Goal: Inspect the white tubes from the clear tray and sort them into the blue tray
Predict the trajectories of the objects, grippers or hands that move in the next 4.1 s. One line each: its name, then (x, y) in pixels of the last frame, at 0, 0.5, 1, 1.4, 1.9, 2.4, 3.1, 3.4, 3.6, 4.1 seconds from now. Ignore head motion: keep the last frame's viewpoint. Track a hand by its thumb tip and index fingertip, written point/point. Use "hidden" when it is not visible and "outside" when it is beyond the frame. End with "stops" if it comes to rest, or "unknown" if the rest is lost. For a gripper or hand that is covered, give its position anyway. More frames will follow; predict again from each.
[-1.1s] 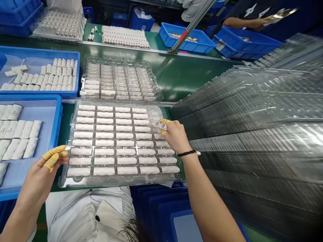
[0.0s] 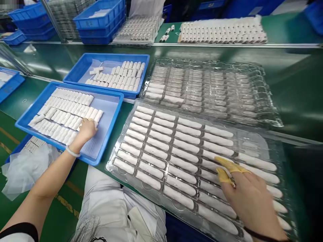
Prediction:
white tube with perforated end: hidden hidden hidden (103, 134) (136, 162) (138, 168) (135, 169) (133, 162) stops
white tube with perforated end: (97, 127) (97, 125) (103, 132) (111, 138) (150, 170) (151, 171) (150, 174) (151, 169) stops
left hand: (96, 129)/(91, 123) (95, 132)/(94, 128) (105, 137)/(102, 134) (112, 140)/(110, 142) (134, 169)/(141, 158) (137, 172)/(145, 160) (135, 161)/(138, 156) (126, 154)/(134, 153) stops
right hand: (219, 171)/(216, 169) (164, 165)/(159, 156) (132, 166)/(124, 160) (133, 162)/(126, 155) (142, 171)/(143, 162) (144, 170)/(146, 159) (149, 169)/(142, 165) (148, 159)/(145, 159) stops

